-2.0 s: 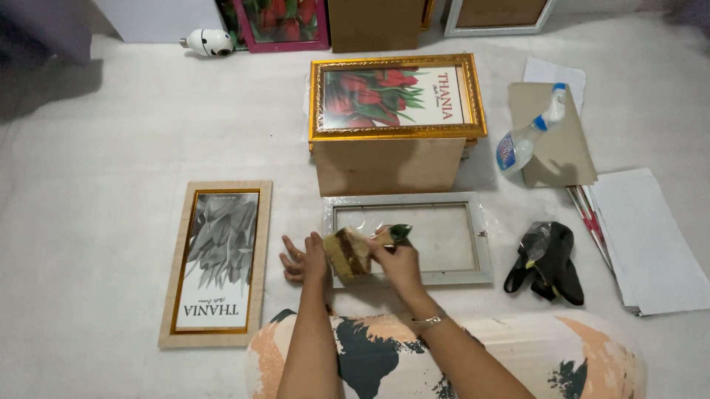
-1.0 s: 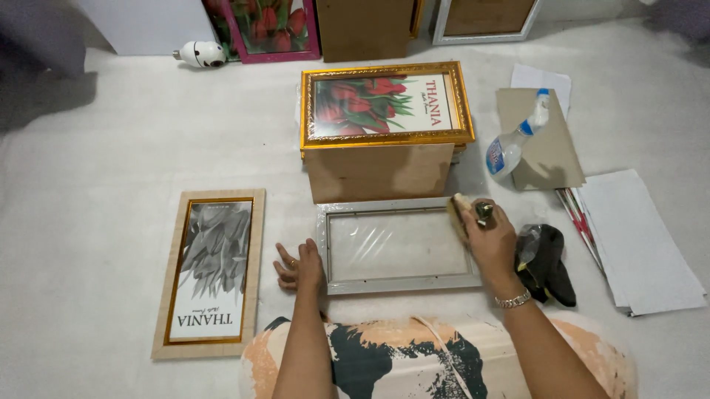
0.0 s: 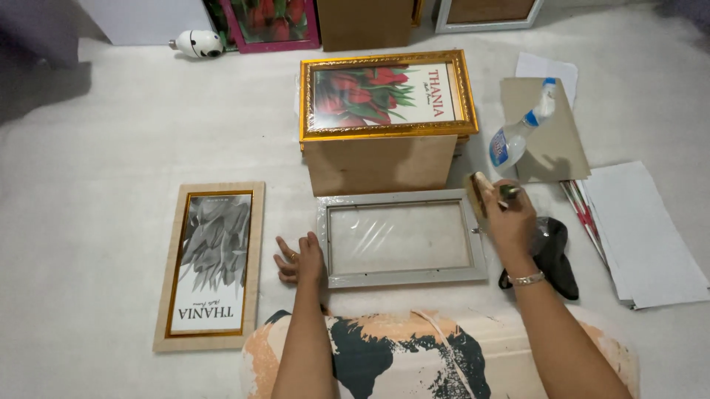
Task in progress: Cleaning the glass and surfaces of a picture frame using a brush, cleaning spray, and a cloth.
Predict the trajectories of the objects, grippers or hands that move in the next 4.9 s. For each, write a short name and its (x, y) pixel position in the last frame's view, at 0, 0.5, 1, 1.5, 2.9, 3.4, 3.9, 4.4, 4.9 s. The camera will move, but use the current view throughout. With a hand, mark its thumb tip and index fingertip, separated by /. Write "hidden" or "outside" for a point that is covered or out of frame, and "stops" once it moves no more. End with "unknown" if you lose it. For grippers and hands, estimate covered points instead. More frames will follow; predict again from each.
wide paintbrush with green-tipped handle: (486, 191) (472, 202) (509, 183) (586, 191) (513, 213) stops
clear spray bottle with blue nozzle: (518, 133) (518, 133) (518, 133) (518, 133) (515, 140) (519, 199) (534, 255) (478, 252) (504, 219)
right hand: (487, 193)/(497, 187) (469, 207)/(478, 199) (517, 193)/(524, 183) (589, 206)/(595, 201) (516, 132)/(537, 122) (534, 151)/(533, 148) (476, 234)/(496, 244) (421, 240)/(437, 237) (479, 172)/(487, 169)

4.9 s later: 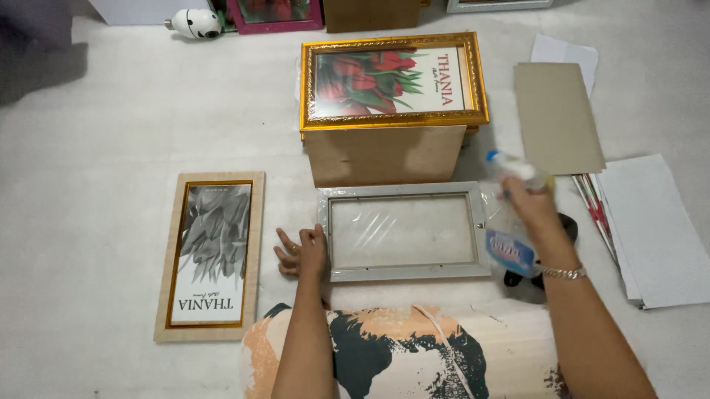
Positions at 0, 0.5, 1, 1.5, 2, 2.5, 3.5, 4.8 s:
clear spray bottle with blue nozzle: (514, 218) (519, 139) (514, 142) stops
black cloth with straps: (551, 249) (551, 249) (560, 254) (608, 258) (397, 247) (357, 242) (372, 255) (412, 259)
left hand: (318, 224)/(314, 237) (318, 225)/(316, 238) (318, 229)/(315, 239) (315, 236)/(307, 245) (315, 241)/(296, 235) (315, 237)/(292, 231) stops
right hand: (490, 169)/(498, 165) (524, 115)/(539, 113) (571, 244)/(582, 249) (610, 235)/(623, 224) (407, 234)/(390, 220) (348, 247)/(337, 229) (363, 265)/(361, 258) (406, 259)/(397, 265)

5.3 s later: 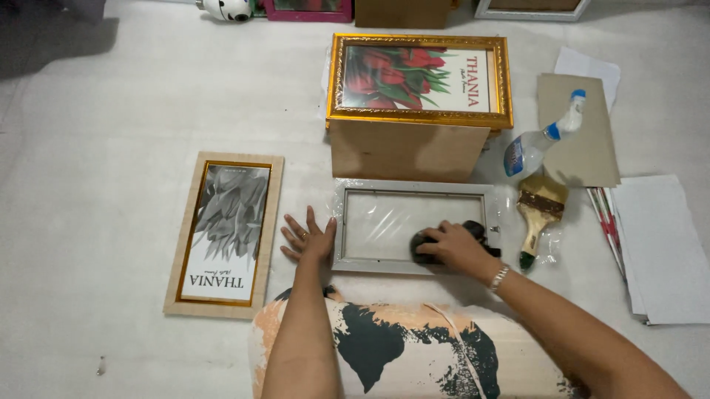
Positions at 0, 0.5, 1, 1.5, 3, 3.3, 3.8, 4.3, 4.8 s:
black cloth with straps: (442, 243) (417, 232) (422, 227) (372, 209) (384, 220) (375, 217) (435, 221) (416, 227) (401, 227)
right hand: (432, 264)/(421, 250) (409, 243)/(397, 231) (415, 235)/(405, 224) (357, 206)/(351, 193) (371, 216)/(371, 200) (358, 222)/(352, 202) (421, 221)/(416, 199) (394, 222)/(408, 206) (396, 241)/(379, 215)

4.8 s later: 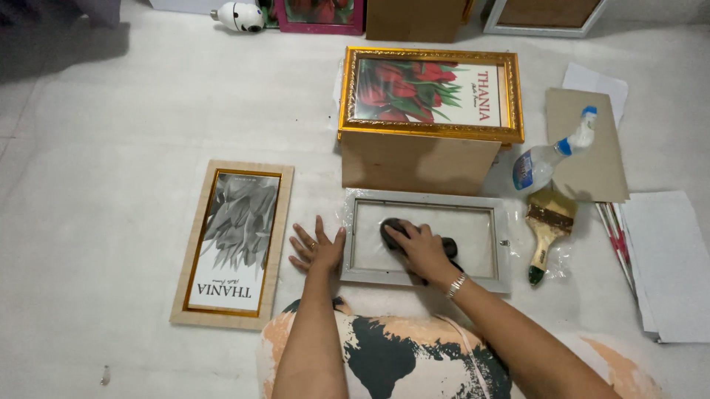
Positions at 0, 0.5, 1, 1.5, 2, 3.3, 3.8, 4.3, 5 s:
black cloth with straps: (410, 239) (450, 237) (382, 220) (385, 258) (385, 213) (425, 210) (448, 242) (463, 265) (469, 263)
right hand: (405, 253)/(388, 227) (437, 247)/(437, 224) (370, 220)/(358, 210) (373, 269)/(359, 262) (373, 212)/(360, 205) (415, 214)/(404, 207) (441, 246)/(428, 240) (455, 273)/(441, 265) (464, 265)/(452, 253)

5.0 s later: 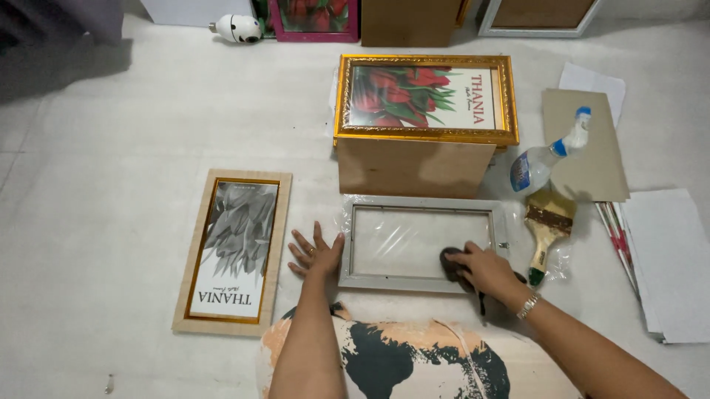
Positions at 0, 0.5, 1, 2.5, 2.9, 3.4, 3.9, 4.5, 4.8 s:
black cloth with straps: (468, 269) (468, 233) (471, 256) (478, 290) (470, 236) (476, 284) (474, 235) (474, 292) (474, 278)
right hand: (463, 272)/(451, 260) (460, 229)/(456, 214) (462, 254)/(462, 238) (467, 274)/(477, 272) (473, 221)/(487, 213) (471, 261)/(479, 264) (475, 220)/(480, 224) (470, 274)/(481, 277) (478, 260)/(488, 255)

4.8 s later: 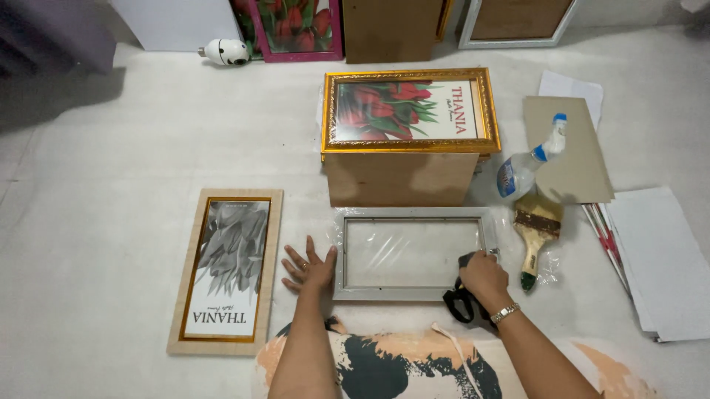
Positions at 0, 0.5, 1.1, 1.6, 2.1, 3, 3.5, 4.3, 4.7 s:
black cloth with straps: (468, 286) (462, 239) (471, 272) (457, 265) (446, 236) (425, 240) (419, 236) (408, 230) (393, 276)
right hand: (471, 267)/(482, 261) (465, 226)/(475, 223) (464, 263)/(449, 250) (454, 272)/(437, 264) (438, 241)/(426, 225) (420, 251)/(404, 233) (416, 247)/(399, 233) (402, 240)/(385, 223) (383, 288)/(369, 276)

